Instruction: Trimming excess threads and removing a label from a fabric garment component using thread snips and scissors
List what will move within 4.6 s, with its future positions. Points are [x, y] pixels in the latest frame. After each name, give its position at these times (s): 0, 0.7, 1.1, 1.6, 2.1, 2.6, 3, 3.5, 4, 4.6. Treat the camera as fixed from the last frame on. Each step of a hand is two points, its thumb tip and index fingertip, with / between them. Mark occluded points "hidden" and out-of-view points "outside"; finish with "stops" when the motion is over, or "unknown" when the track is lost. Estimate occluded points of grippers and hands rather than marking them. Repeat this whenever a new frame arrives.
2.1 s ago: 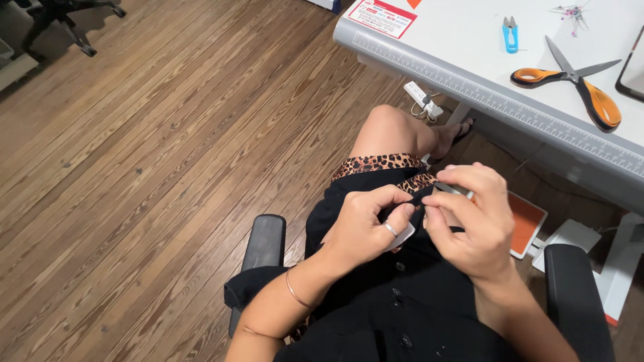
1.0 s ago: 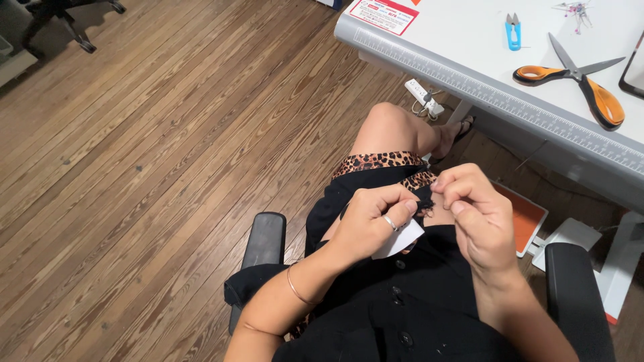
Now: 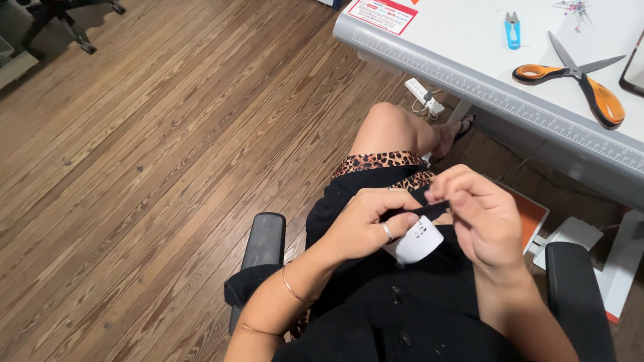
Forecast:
black garment with leopard-print trim and white label: [380, 181] [378, 181] [380, 181] [391, 180] [384, 183] [406, 202] [410, 204] [401, 192] [405, 174] [401, 171]
left hand: [419, 215]/[421, 221] [417, 220]/[430, 215] [423, 225]/[427, 219] [423, 219]/[428, 213] [422, 229]/[418, 226] [368, 176]/[380, 169] [392, 187]/[411, 171] [411, 195]/[429, 173] [418, 201]/[422, 202] [432, 209]/[439, 186]
right hand: [456, 192]/[447, 206] [454, 201]/[446, 208] [454, 196]/[452, 213] [446, 221]/[443, 218] [439, 218]/[437, 224] [503, 198]/[509, 205] [442, 200]/[444, 198] [420, 228]/[422, 215] [424, 239]/[419, 224] [426, 217]/[430, 217]

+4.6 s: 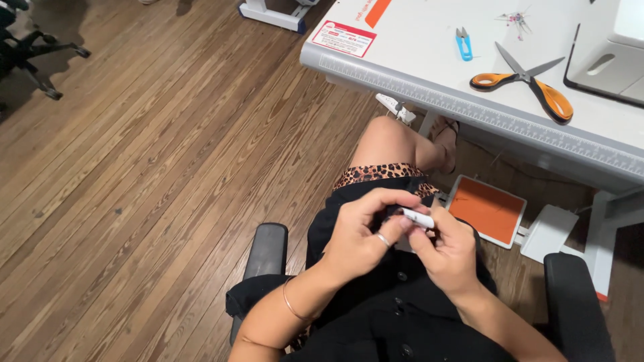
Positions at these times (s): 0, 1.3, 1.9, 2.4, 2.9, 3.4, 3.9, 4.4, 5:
black garment with leopard-print trim and white label: [382, 186] [381, 189] [379, 189] [370, 192] [367, 194] [349, 205] [351, 209] [400, 202] [392, 195]
left hand: [416, 220]/[420, 197] [407, 227]/[407, 214] [407, 223]/[406, 211] [408, 223]/[403, 209] [410, 226]/[410, 199] [395, 229]/[396, 199] [401, 234]/[403, 198] [407, 218]/[415, 188] [423, 227]/[424, 224]
right hand: [412, 227]/[416, 226] [433, 216]/[430, 230] [432, 215]/[427, 219] [478, 205]/[474, 207] [424, 213]/[421, 219] [440, 206]/[438, 211] [439, 193]/[444, 199] [453, 221]/[437, 214] [458, 199]/[458, 203]

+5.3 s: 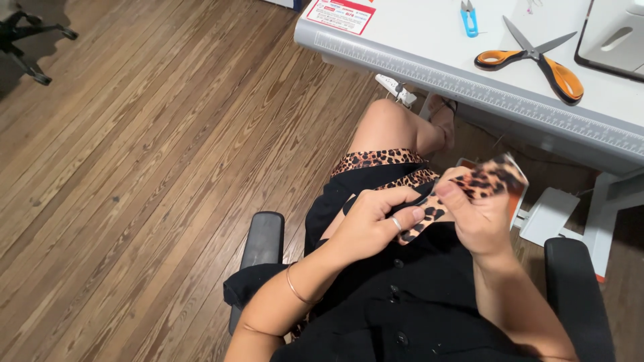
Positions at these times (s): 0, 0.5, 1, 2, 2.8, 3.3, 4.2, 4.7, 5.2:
black garment with leopard-print trim and white label: [390, 179] [397, 177] [393, 179] [382, 181] [382, 182] [374, 186] [381, 182] [393, 182] [397, 181]
left hand: [422, 211]/[426, 216] [427, 218]/[425, 220] [422, 220]/[420, 218] [423, 227]/[428, 220] [423, 229]/[424, 220] [422, 232]/[424, 225] [419, 232]/[425, 228] [409, 237]/[426, 231] [412, 227]/[419, 220]
right hand: [443, 179]/[438, 199] [458, 182]/[450, 196] [517, 166]/[502, 189] [434, 239]/[435, 223] [428, 233]/[434, 229] [438, 215]/[434, 219] [422, 245]/[397, 202] [403, 238]/[392, 239] [436, 232]/[439, 234]

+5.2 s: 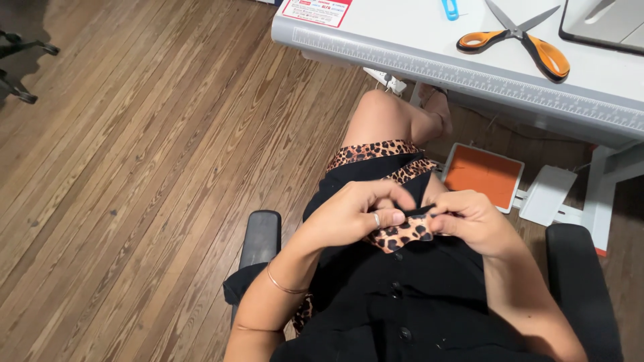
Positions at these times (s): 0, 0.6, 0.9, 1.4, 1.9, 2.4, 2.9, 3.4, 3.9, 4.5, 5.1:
black garment with leopard-print trim and white label: [386, 176] [371, 175] [368, 176] [366, 174] [365, 174] [394, 192] [395, 194] [369, 180] [373, 178] [398, 196] [358, 177]
left hand: [404, 222]/[411, 214] [406, 205]/[412, 210] [406, 208]/[407, 209] [403, 204]/[404, 208] [403, 202]/[404, 208] [396, 192]/[407, 175] [399, 211]/[417, 194] [410, 228]/[413, 214] [402, 210]/[401, 219] [395, 203]/[420, 174] [409, 204]/[405, 171]
right hand: [429, 225]/[433, 226] [428, 205]/[425, 214] [419, 199]/[422, 200] [426, 194]/[428, 170] [442, 163]/[436, 167] [432, 197]/[431, 171] [429, 196]/[441, 193] [412, 200]/[418, 198] [440, 171]/[446, 178] [439, 172]/[459, 176] [419, 197]/[420, 198]

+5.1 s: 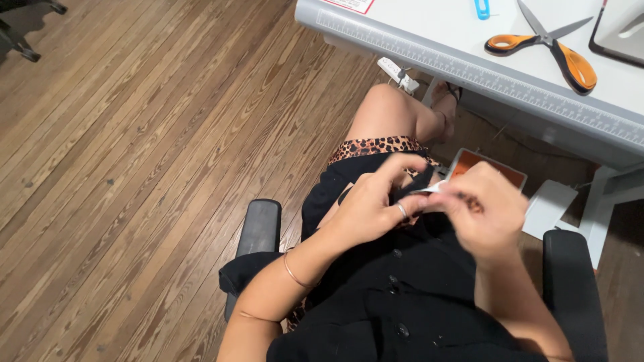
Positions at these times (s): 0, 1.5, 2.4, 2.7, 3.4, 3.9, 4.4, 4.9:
left hand: [423, 201]/[422, 168] [421, 208]/[422, 199] [411, 214]/[414, 191] [413, 215]/[414, 190] [412, 217]/[412, 186] [412, 217]/[414, 186] [411, 214]/[414, 214] [411, 215]/[414, 215]
right hand: [436, 194]/[436, 196] [435, 198]/[426, 203] [439, 195]/[434, 201] [437, 195]/[434, 206] [428, 195]/[429, 205] [435, 197]/[430, 199] [431, 202]/[431, 207] [455, 194]/[464, 207]

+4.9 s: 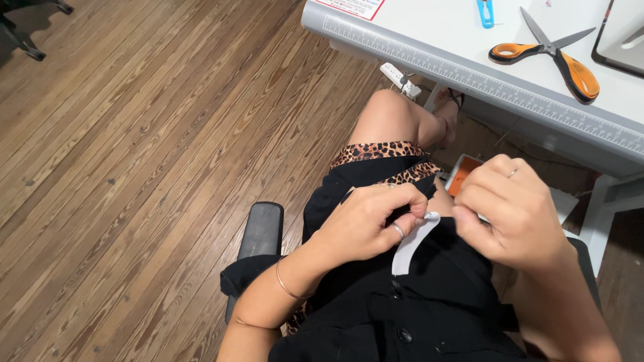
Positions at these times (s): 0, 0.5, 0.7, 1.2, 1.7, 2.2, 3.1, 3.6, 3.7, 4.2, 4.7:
black garment with leopard-print trim and white label: [378, 175] [381, 176] [378, 173] [374, 175] [378, 173] [380, 174] [392, 171] [382, 172] stops
left hand: [414, 218]/[417, 218] [417, 219]/[419, 218] [416, 211]/[416, 217] [415, 214]/[416, 219] [414, 214]/[416, 219] [420, 218]/[418, 221] [427, 217]/[426, 224] [423, 219]/[424, 224] stops
right hand: [458, 198]/[466, 211] [433, 206]/[435, 211] [460, 192]/[457, 200] [433, 210]/[433, 215] [456, 193]/[462, 202] [437, 214]/[440, 217] [454, 207]/[452, 217] [460, 212]/[454, 217] [501, 201]/[486, 209] [446, 211]/[445, 222] [484, 206]/[478, 204]

